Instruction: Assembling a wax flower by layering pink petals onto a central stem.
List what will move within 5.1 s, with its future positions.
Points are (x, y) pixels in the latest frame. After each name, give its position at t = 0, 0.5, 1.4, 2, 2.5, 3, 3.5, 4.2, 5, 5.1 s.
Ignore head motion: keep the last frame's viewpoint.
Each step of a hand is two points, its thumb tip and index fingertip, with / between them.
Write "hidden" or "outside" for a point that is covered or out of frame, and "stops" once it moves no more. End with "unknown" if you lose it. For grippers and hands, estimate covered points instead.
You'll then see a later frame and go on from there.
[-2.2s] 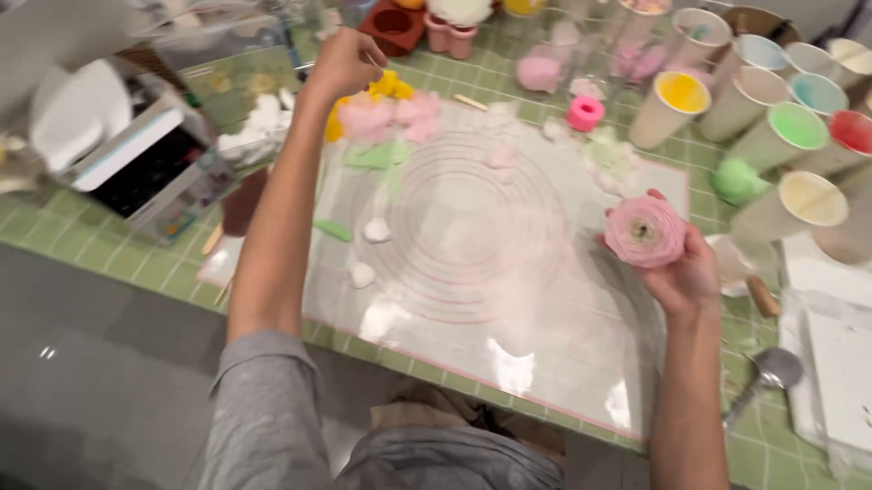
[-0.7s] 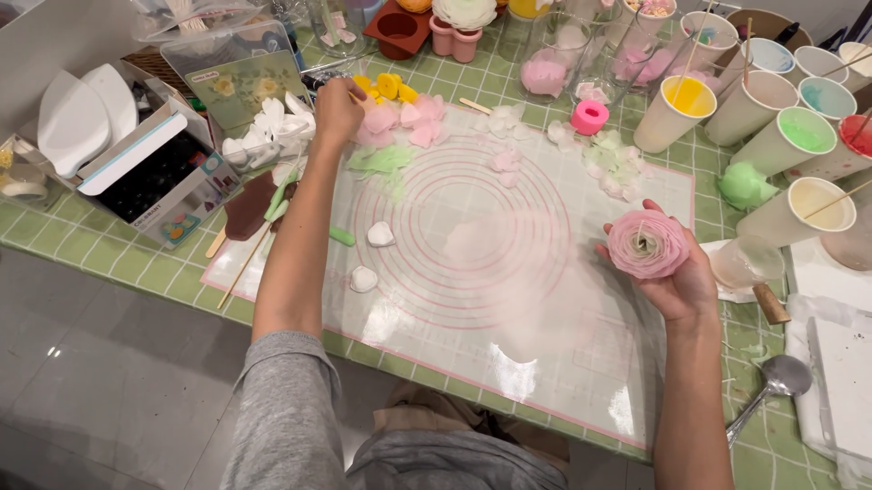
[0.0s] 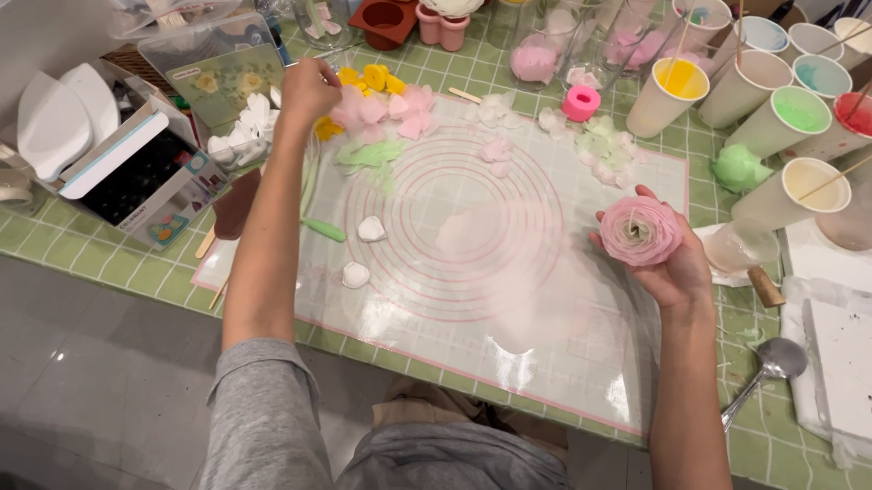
pink layered wax flower: (639, 230) (634, 233) (633, 213) (620, 205) (643, 227) (648, 235) (646, 235) (641, 234) (654, 227) (654, 228)
thin pink wax petal: (338, 98) (600, 74) hidden hidden (711, 166) (676, 214) (671, 212) (668, 210) hidden hidden
left hand: (331, 97)/(332, 89) (571, 73)/(606, 40) (761, 224)/(773, 223) (771, 209)/(777, 211) (712, 152)/(716, 147) (672, 205)/(682, 203) (650, 204)/(683, 206) (646, 203)/(675, 207) (679, 199)/(697, 205) (678, 199)/(696, 205)
right hand: (664, 206)/(640, 189) (677, 207)/(651, 182) (676, 204)/(649, 175) (674, 202)/(653, 175) (705, 200)/(678, 170) (692, 200)/(675, 166) (686, 202)/(669, 172) (673, 206)/(664, 176) (686, 205)/(663, 187) (685, 207)/(663, 187)

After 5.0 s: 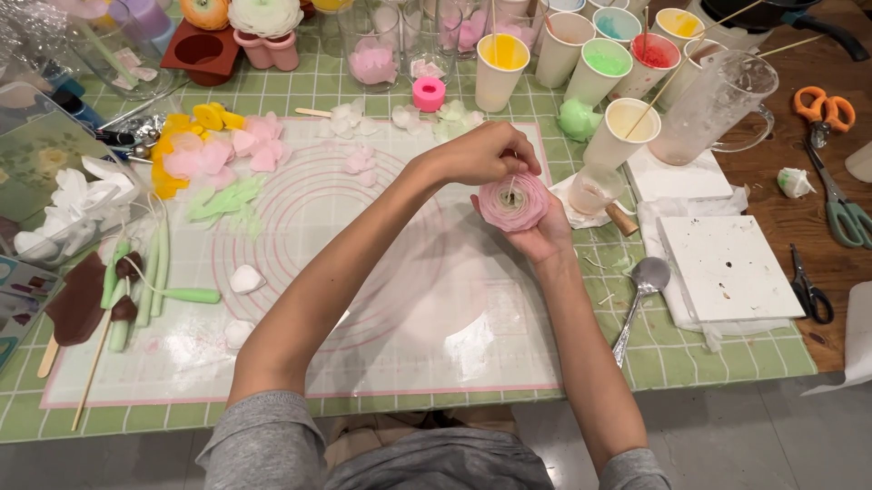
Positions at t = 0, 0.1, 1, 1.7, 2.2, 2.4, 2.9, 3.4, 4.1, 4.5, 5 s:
left hand: (519, 172)/(535, 172) (518, 172)/(534, 172) (516, 171)/(534, 173) (520, 144)/(535, 150) (525, 174)/(527, 166) (529, 171)/(523, 163) (524, 166)/(524, 169) (521, 178)/(515, 181) (533, 183)/(529, 180) (536, 163)/(529, 166) (527, 149)/(521, 152)
right hand: (531, 173)/(508, 163) (531, 175)/(508, 163) (530, 174)/(506, 167) (542, 168)/(543, 139) (579, 166)/(570, 137) (583, 167)/(574, 137) (580, 169)/(563, 143) (586, 168)/(567, 144) (593, 171)/(561, 145) (599, 171)/(565, 139) (592, 164)/(551, 130)

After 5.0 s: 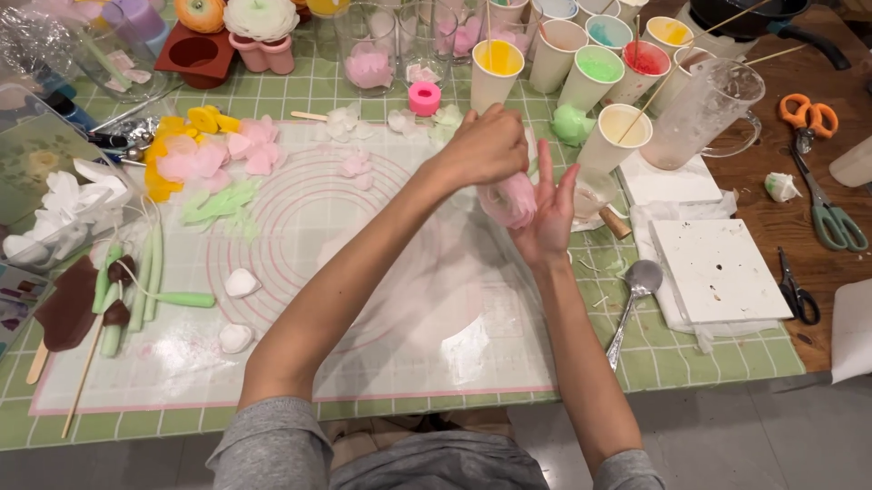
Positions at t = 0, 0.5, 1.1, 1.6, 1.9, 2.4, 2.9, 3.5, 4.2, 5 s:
pink layered wax flower: (508, 199) (529, 186) (539, 193) (528, 202) (527, 156) (537, 129) (532, 136) stops
left hand: (520, 156)/(514, 158) (494, 118)/(490, 98) (480, 158)/(486, 162) (497, 184)/(497, 156) (485, 149)/(486, 128) (514, 114)/(512, 99) (509, 131)/(518, 103) (545, 147)/(546, 137) (612, 251)/(611, 253) (595, 231)/(588, 230)
right hand: (583, 170)/(543, 137) (580, 169)/(528, 147) (588, 169)/(528, 141) (591, 142)/(490, 164) (575, 78)/(488, 154) (604, 67)/(555, 109) (583, 79)/(548, 115) (677, 218)/(661, 222) (629, 273)/(623, 267) (598, 242)/(606, 243)

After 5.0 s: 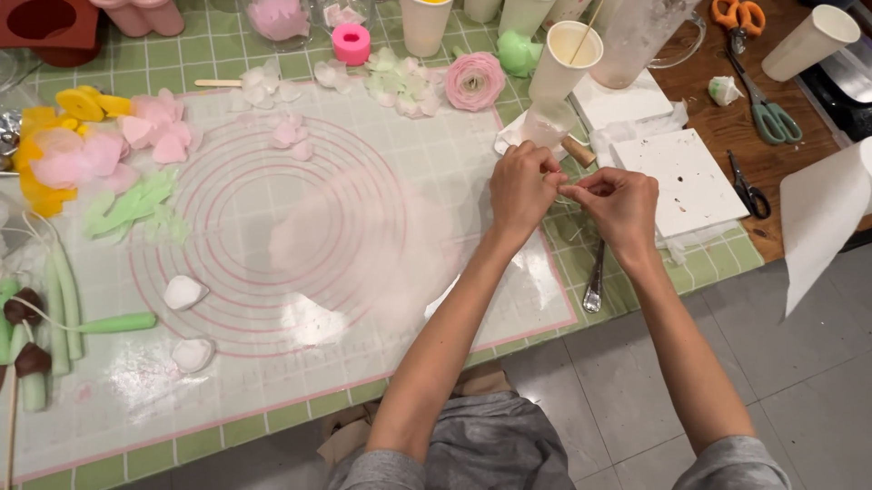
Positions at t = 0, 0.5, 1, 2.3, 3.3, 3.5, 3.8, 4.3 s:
left hand: (561, 174)/(554, 173) (552, 178)/(568, 153) (564, 189)/(577, 181) (611, 196)/(613, 194) (601, 184)/(589, 188) (599, 184)/(581, 190) (578, 191)/(590, 173) (617, 196)/(617, 188)
right hand: (567, 185)/(575, 186) (613, 168)/(582, 166) (678, 141)/(606, 152) (706, 164)/(621, 135) (664, 176)/(614, 154) (630, 178)/(608, 176) (611, 181)/(599, 184) (613, 184)/(594, 169)

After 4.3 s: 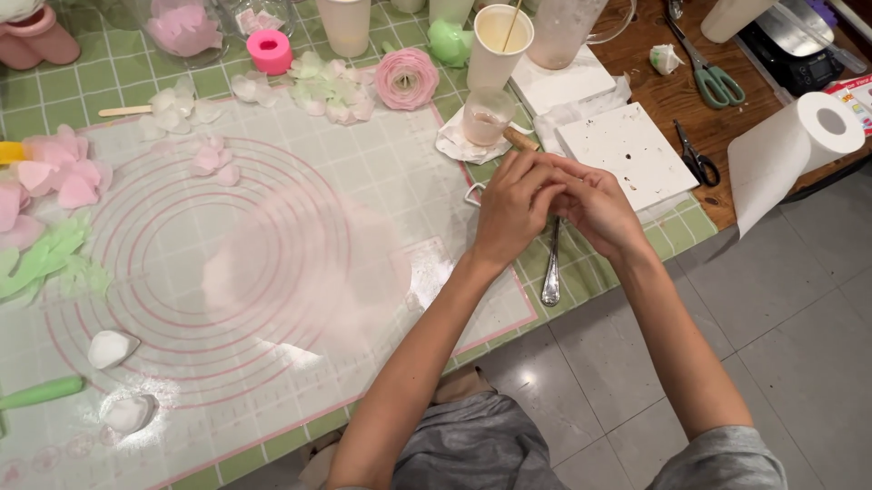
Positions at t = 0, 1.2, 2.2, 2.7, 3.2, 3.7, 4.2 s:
left hand: (559, 188)/(558, 179) (555, 188)/(554, 180) (537, 162)/(526, 174) (561, 191)/(566, 191) (548, 185)/(541, 186) (586, 215)/(597, 183) (587, 177)/(575, 139)
right hand: (559, 173)/(540, 160) (603, 149)/(522, 169) (565, 171)/(542, 168) (567, 168)/(549, 155) (566, 172)/(567, 159) (657, 151)/(578, 154) (642, 162)/(615, 142)

